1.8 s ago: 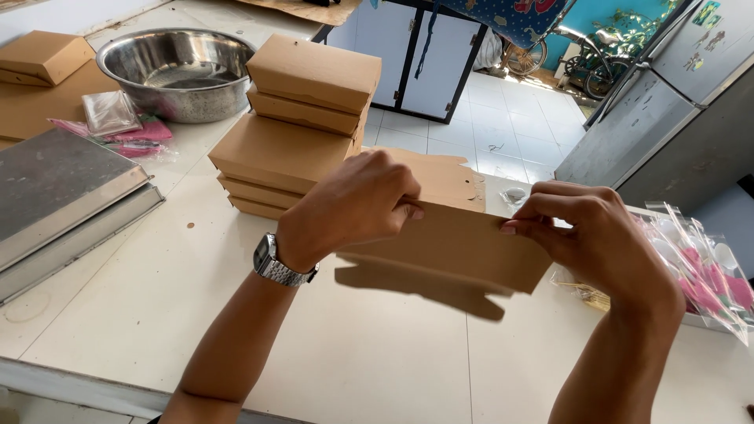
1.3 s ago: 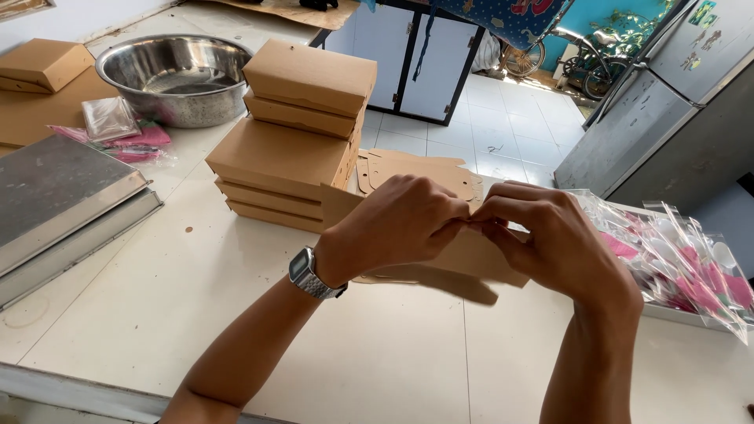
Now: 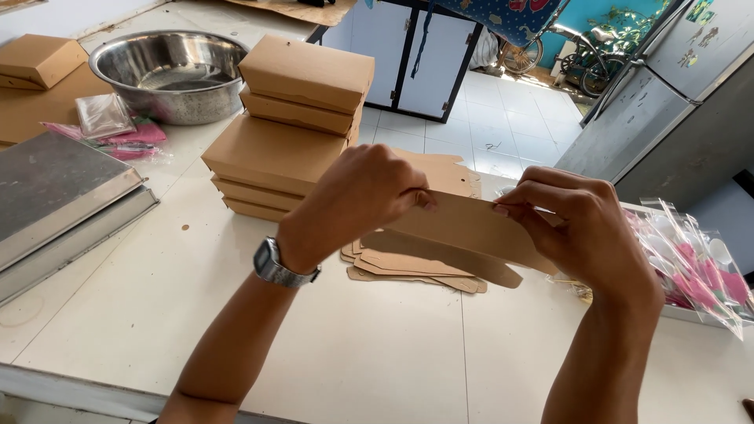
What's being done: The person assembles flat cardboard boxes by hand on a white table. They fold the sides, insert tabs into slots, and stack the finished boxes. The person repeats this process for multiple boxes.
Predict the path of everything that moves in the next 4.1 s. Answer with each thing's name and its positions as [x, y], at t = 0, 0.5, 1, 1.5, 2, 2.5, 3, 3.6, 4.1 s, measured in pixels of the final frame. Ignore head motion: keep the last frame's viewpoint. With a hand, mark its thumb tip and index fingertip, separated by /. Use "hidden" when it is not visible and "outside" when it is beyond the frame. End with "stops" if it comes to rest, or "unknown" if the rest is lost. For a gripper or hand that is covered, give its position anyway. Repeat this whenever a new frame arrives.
flat brown cardboard box blank: [459, 233] [510, 63] [548, 94] [464, 178] [426, 246] [424, 247] [423, 278] [431, 303] [404, 326]
left hand: [432, 203]/[425, 207] [382, 89]/[356, 132] [426, 123]/[405, 70] [410, 184]/[400, 127] [402, 268]/[409, 243] [401, 268]/[403, 247] [398, 284]/[415, 278] outside/[482, 418] outside/[490, 398]
right hand: [515, 198]/[496, 208] [721, 128]/[730, 122] [579, 150]/[565, 143] [526, 171]/[556, 115] [493, 273]/[494, 270] [512, 320]/[502, 287] [493, 411]/[493, 398] outside [531, 378]/[541, 368]

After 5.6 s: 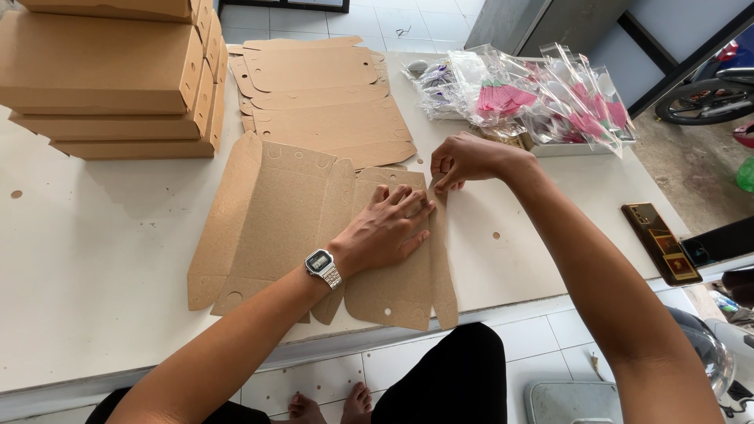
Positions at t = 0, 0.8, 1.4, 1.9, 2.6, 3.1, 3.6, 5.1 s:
flat brown cardboard box blank: [333, 236] [331, 235] [332, 235] [332, 234] [332, 235] [330, 235] [330, 235] [346, 295]
left hand: [427, 234]/[430, 213] [426, 234]/[431, 212] [427, 233]/[431, 211] [426, 234]/[431, 209] [427, 234]/[429, 207] [425, 239]/[432, 197] [429, 233]/[429, 206] [445, 220]/[448, 211]
right hand: [437, 197]/[437, 182] [435, 193]/[435, 187] [446, 195]/[436, 187] [445, 196]/[436, 186] [430, 211]/[425, 189] [420, 233]/[422, 204] [456, 214]/[443, 196] [450, 206]/[447, 221]

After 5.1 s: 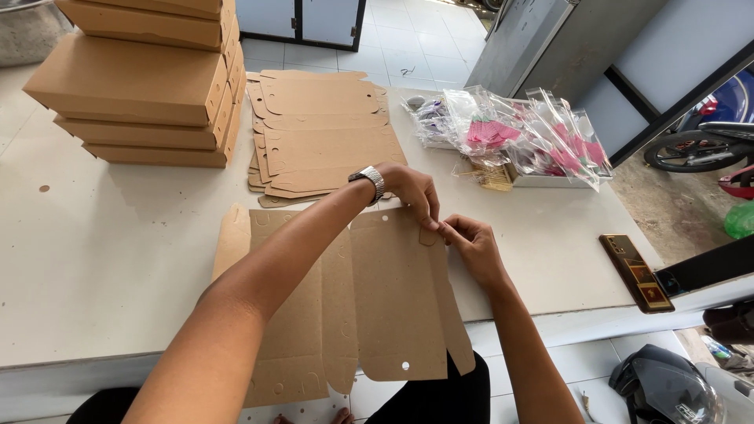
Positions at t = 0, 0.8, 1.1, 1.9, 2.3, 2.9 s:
flat brown cardboard box blank: [338, 300] [333, 298] [329, 299] [316, 301] [310, 303] [286, 277]
left hand: [434, 235]/[437, 227] [428, 224]/[428, 225] [412, 213]/[409, 204] [354, 256]/[355, 216] [343, 229]/[346, 213] [332, 217]/[342, 210]
right hand: [439, 222]/[436, 236] [428, 231]/[427, 220] [430, 229]/[431, 233] [399, 232]/[391, 208] [370, 225]/[361, 212] [369, 223]/[363, 216]

